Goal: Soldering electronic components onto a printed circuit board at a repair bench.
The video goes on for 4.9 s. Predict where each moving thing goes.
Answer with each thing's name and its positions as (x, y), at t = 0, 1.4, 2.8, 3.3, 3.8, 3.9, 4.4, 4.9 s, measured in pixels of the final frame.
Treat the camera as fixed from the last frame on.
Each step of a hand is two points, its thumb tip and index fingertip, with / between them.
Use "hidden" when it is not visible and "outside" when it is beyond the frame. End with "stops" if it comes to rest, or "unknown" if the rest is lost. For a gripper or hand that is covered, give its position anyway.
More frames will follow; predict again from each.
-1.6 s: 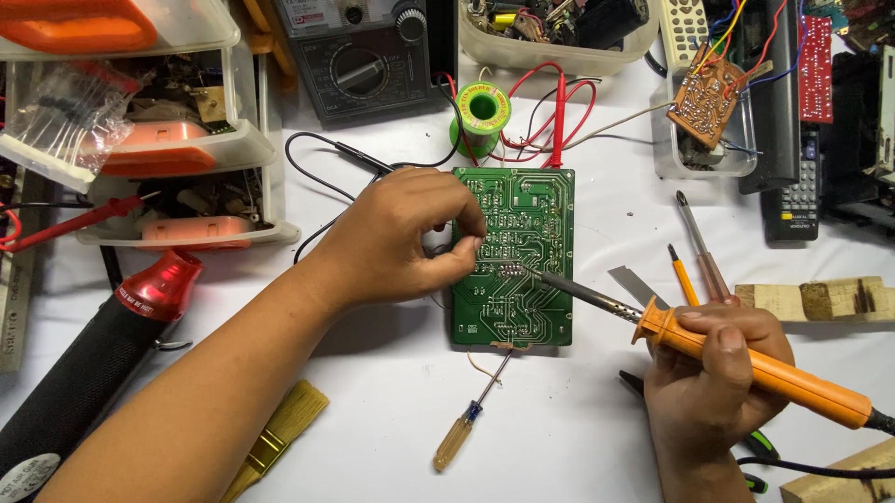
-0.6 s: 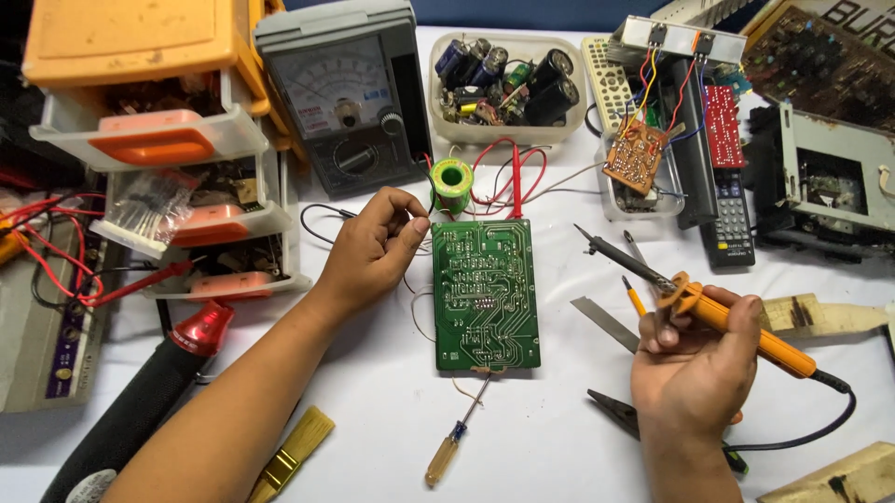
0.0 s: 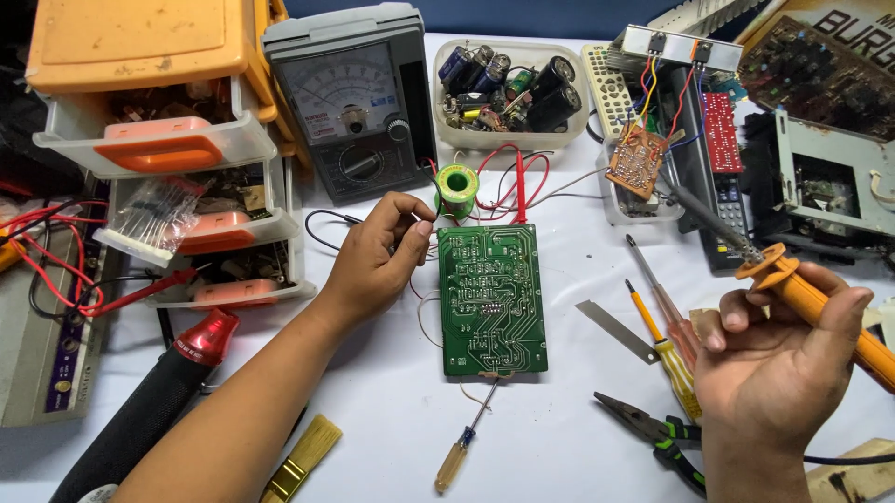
orange soldering iron: (789, 286) (757, 290) (786, 300) (781, 300) (781, 301) (782, 301) (770, 302) (782, 309)
green and brown circuit board: (491, 300) (491, 300) (520, 302) (481, 322) (476, 320) (476, 320) (478, 314) (473, 291)
left hand: (424, 229)/(430, 223) (434, 236)/(434, 231) (465, 298)/(468, 288) (430, 341)/(436, 335) (419, 338)/(430, 336) (420, 338)/(429, 333) (422, 332)/(425, 323) (473, 220)/(493, 218)
right hand: (870, 300)/(802, 275) (818, 287)/(762, 284) (850, 306)/(789, 290) (848, 307)/(787, 292) (846, 311)/(789, 292) (848, 309)/(788, 293) (838, 306)/(772, 295) (846, 306)/(783, 296)

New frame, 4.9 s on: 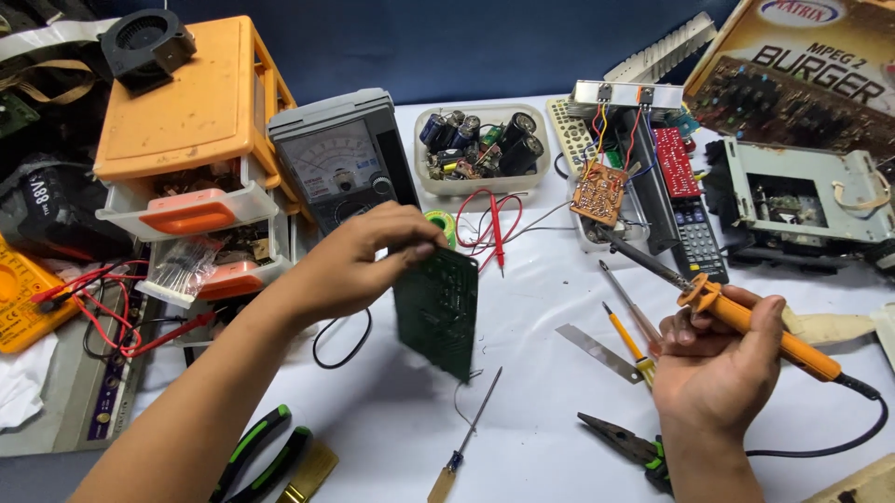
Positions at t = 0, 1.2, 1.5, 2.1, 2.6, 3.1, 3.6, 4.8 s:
orange soldering iron: (727, 310) (711, 306) (709, 305) (709, 307) (712, 311) (710, 311) (707, 309) (696, 306)
green and brown circuit board: (436, 310) (445, 305) (450, 305) (454, 296) (433, 291) (434, 302) (432, 300) (421, 315)
left hand: (428, 249)/(447, 246) (411, 283)/(406, 263) (434, 315)/(426, 292) (446, 350)/(452, 305) (407, 310)/(422, 300) (404, 303)/(417, 293) (403, 290)/(405, 286) (384, 286)/(397, 271)
right hand: (779, 301)/(728, 299) (764, 299)/(711, 298) (764, 300)/(713, 298) (762, 300)/(714, 298) (767, 304)/(717, 299) (762, 305)/(713, 300) (761, 306)/(715, 299) (713, 308)/(696, 323)

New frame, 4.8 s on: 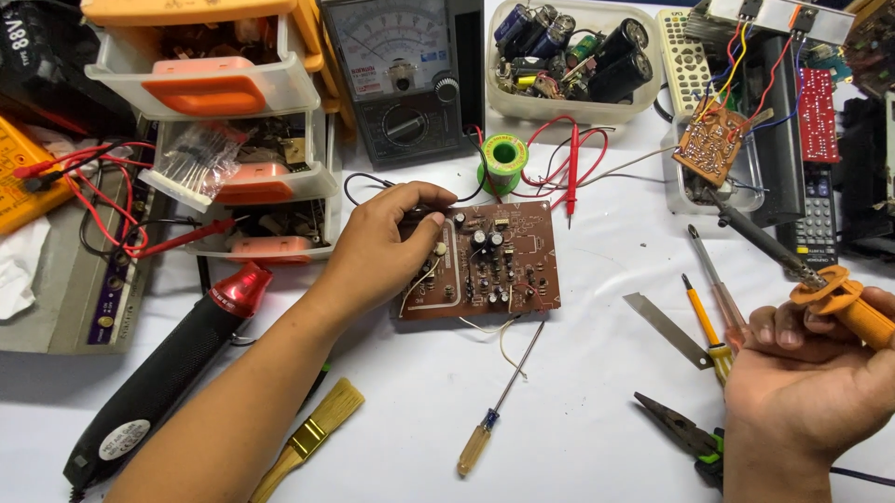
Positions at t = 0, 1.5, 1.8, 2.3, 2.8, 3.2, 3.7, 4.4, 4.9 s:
orange soldering iron: (842, 303) (823, 302) (823, 302) (828, 301) (824, 300) (826, 299) (833, 303) (856, 309) (853, 311)
green and brown circuit board: (478, 260) (479, 264) (480, 264) (480, 264) (487, 271) (491, 264) (507, 249) (548, 286) (549, 294)
left hand: (439, 218)/(454, 203) (458, 226)/(467, 219) (470, 236)/(470, 216) (472, 251)/(469, 221) (462, 236)/(462, 230) (448, 234)/(463, 202) (454, 231)/(466, 205) (501, 309)/(493, 323) (491, 293)/(507, 289)
right hand: (873, 311)/(833, 323) (860, 315)/(845, 302) (862, 312)/(848, 303) (868, 311)/(852, 296) (863, 310)/(852, 301) (866, 312)/(848, 302) (886, 302)/(860, 302) outside/(868, 304) outside/(862, 297)

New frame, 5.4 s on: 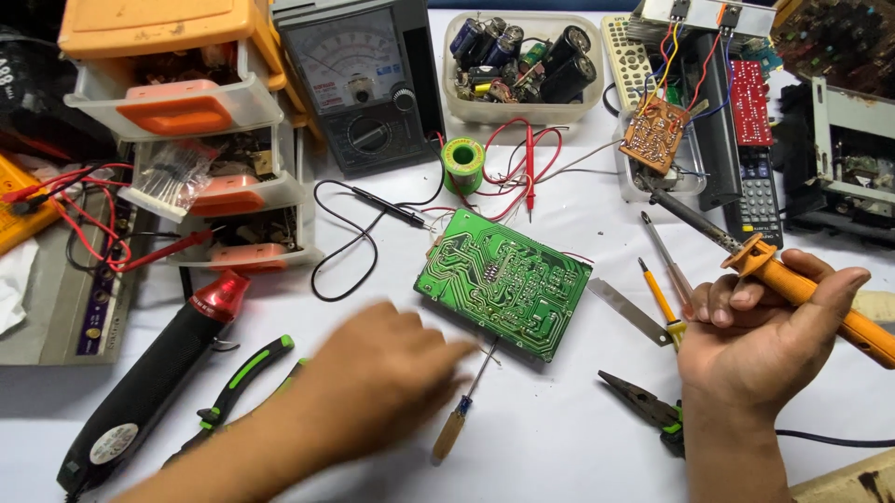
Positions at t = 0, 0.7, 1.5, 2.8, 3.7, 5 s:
orange soldering iron: (778, 277) (784, 282) (795, 282) (794, 282) outside outside
green solder spool: (463, 165) (463, 165) (463, 165) (463, 165) (561, 135) (581, 203)
red multimeter probe: (530, 170) (530, 170) (530, 170) (530, 170) (530, 170) (579, 62)
small screwdriver with amber and blue handle: (463, 405) (424, 398) stops
left hand: (461, 376)/(469, 354) (421, 374)/(420, 356) (459, 164)/(467, 170) (530, 168)/(551, 138) (549, 145)/(565, 125) (589, 54)/(561, 90)
right hand: (866, 277)/(784, 265) (874, 282)/(789, 267) (881, 281)/(799, 268) (884, 280)/(798, 269) outside outside

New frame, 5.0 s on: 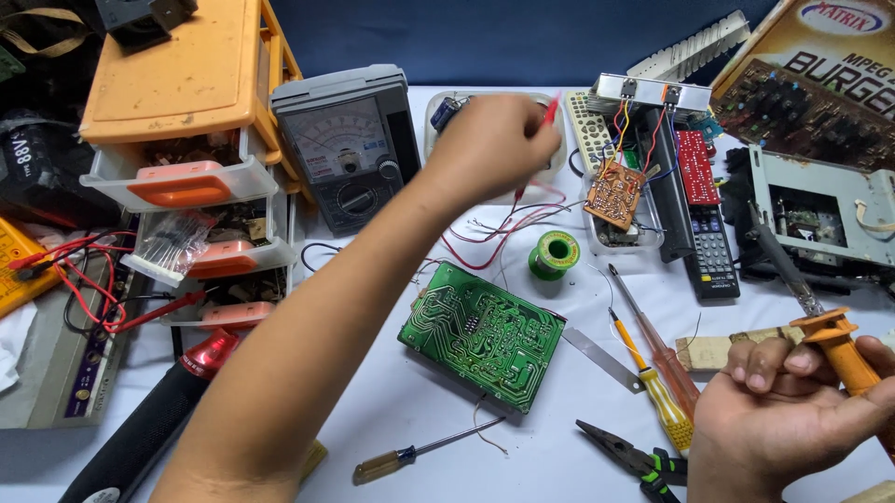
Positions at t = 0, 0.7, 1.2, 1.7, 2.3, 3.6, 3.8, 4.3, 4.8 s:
orange soldering iron: (836, 345) (826, 347) (813, 342) (810, 340) (803, 340) (761, 327) (763, 328) (771, 333) (784, 340)
green solder spool: (554, 256) (554, 256) (554, 256) (554, 256) (554, 256) (554, 256) (554, 256) (554, 256) (572, 254)
red multimeter probe: (540, 140) hidden hidden (459, 122) stops
black multimeter probe: (385, 271) (385, 271) (385, 271) (393, 270) (398, 270) hidden hidden (501, 116) (501, 116)
left hand: (547, 133)/(525, 163) (522, 10)/(513, 18) (464, 97)/(468, 92) (385, 242)/(395, 256) (370, 268)/(388, 264) (470, 67)/(493, 45) (469, 99)/(486, 98) (554, 254)/(582, 223) (555, 260)/(567, 244)
right hand: outside/(856, 344) outside/(850, 346) (876, 370)/(833, 340) (864, 360)/(830, 338) (855, 360)/(823, 335) (826, 351)/(784, 331) (835, 353)/(784, 331) (844, 362)/(786, 334) (860, 375)/(801, 334)

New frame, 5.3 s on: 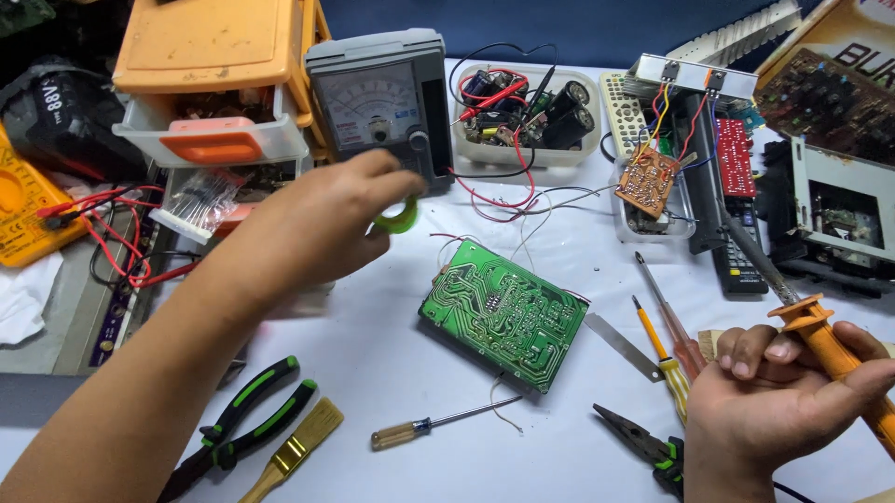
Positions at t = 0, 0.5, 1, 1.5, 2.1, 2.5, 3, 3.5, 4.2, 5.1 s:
orange soldering iron: (819, 335) (810, 333) (812, 333) (798, 328) (797, 330) (791, 331) (774, 331) (762, 326) (772, 330) (757, 295)
green and brown circuit board: (503, 313) (503, 313) (503, 313) (503, 313) (503, 313) (503, 313) (503, 313) (503, 313) (510, 311) (469, 276)
green solder spool: (396, 214) (360, 231) (349, 227) stops
left hand: (378, 234)/(416, 193) (342, 259)/(367, 245) (472, 361)/(437, 333) (416, 370)/(423, 359) (400, 276)/(391, 271) (439, 303)/(454, 273) (498, 290)/(507, 281) (484, 270)/(498, 255) (501, 348)/(477, 286) (476, 271)/(441, 250)
right hand: (893, 372)/(840, 337) (882, 366)/(832, 336) outside/(826, 333) (885, 369)/(816, 327) (875, 367)/(818, 333) (879, 371)/(814, 331) (854, 357)/(785, 325) (846, 350)/(778, 324) (856, 351)/(785, 326) (839, 290)/(757, 279)

